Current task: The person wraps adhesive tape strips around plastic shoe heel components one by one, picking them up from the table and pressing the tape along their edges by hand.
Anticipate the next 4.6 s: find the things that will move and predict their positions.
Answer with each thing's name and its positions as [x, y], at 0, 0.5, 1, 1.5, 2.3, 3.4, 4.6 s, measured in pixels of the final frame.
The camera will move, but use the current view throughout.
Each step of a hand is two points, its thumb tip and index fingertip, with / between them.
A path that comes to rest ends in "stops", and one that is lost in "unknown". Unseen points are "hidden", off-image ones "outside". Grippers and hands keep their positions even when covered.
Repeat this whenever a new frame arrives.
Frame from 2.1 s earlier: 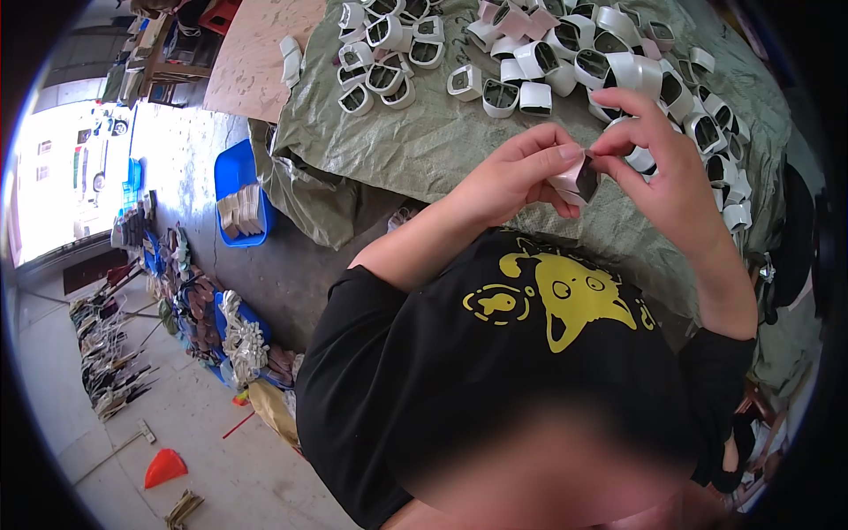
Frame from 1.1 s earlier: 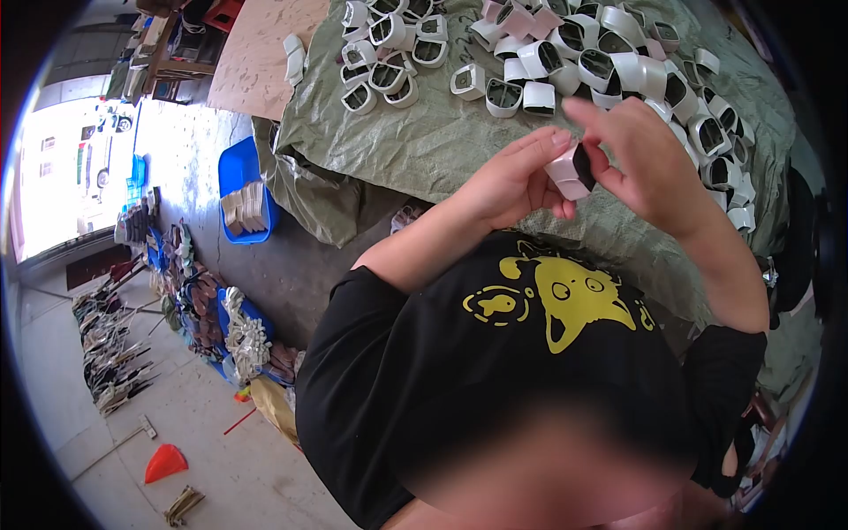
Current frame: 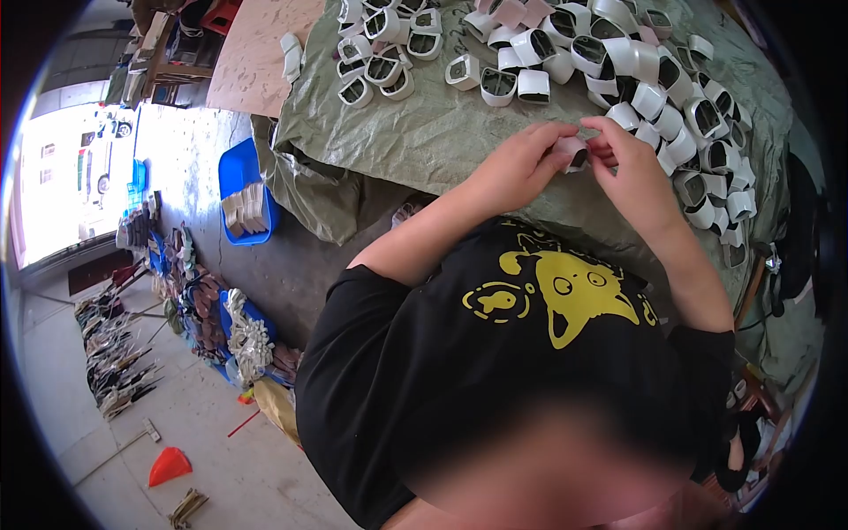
plastic shoe heel with pale pink wrap: [571, 152] [567, 142] [567, 145] [569, 148] [571, 147] [567, 137] [586, 126]
left hand: [564, 158]/[571, 129] [565, 133]/[564, 127] [567, 136]/[565, 134] [566, 137]/[568, 132] [561, 139]/[570, 128] [555, 147]/[562, 123] [578, 128]/[585, 104]
right hand: [591, 158]/[583, 119] [590, 139]/[588, 98] [584, 142]/[571, 94] [599, 141]/[581, 97] [594, 134]/[589, 91] [579, 153]/[573, 125] [598, 131]/[598, 104]

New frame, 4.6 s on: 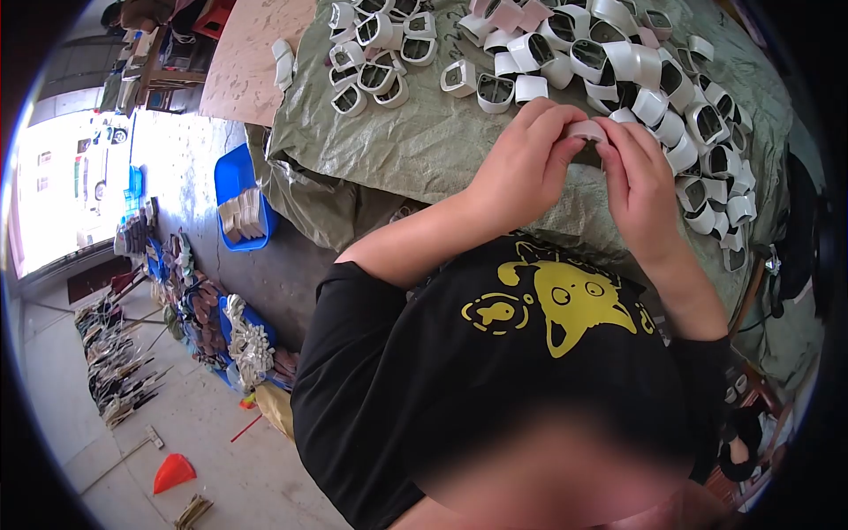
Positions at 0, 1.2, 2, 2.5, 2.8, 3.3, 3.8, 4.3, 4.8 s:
plastic shoe heel with pale pink wrap: [587, 138] [608, 142] [605, 173] [615, 190] [611, 191] [611, 169] [606, 152] [611, 132] [596, 141]
left hand: [580, 140]/[586, 115] [579, 133]/[603, 91] [599, 141]/[622, 142] [596, 155]/[632, 151] [592, 156]/[628, 165] [587, 147]/[620, 117] [584, 155]/[599, 88] [587, 146]/[589, 87] [581, 157]/[592, 108]
right hand: [600, 143]/[600, 115] [624, 154]/[621, 113] [645, 152]/[609, 106] [638, 156]/[615, 73] [619, 178]/[602, 150] [646, 129]/[627, 105] [649, 132]/[632, 98] [630, 152]/[626, 98] [614, 163]/[610, 106]

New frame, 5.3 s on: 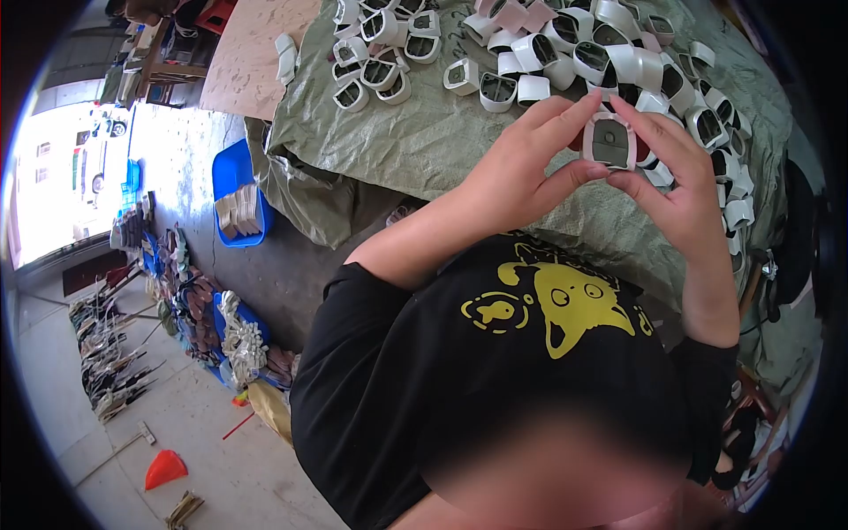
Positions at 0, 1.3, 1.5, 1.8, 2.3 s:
plastic shoe heel with pale pink wrap: [610, 142] [613, 137] [616, 139] [626, 161] [615, 168]
left hand: [599, 169]/[604, 97] [601, 153]/[605, 95] [605, 157]/[612, 102] [608, 172]/[613, 107] [603, 162]/[597, 136]
right hand: [614, 177]/[614, 102] [627, 158]/[618, 101] [637, 143]/[646, 77] [636, 191]/[636, 137] [638, 167]/[627, 135]

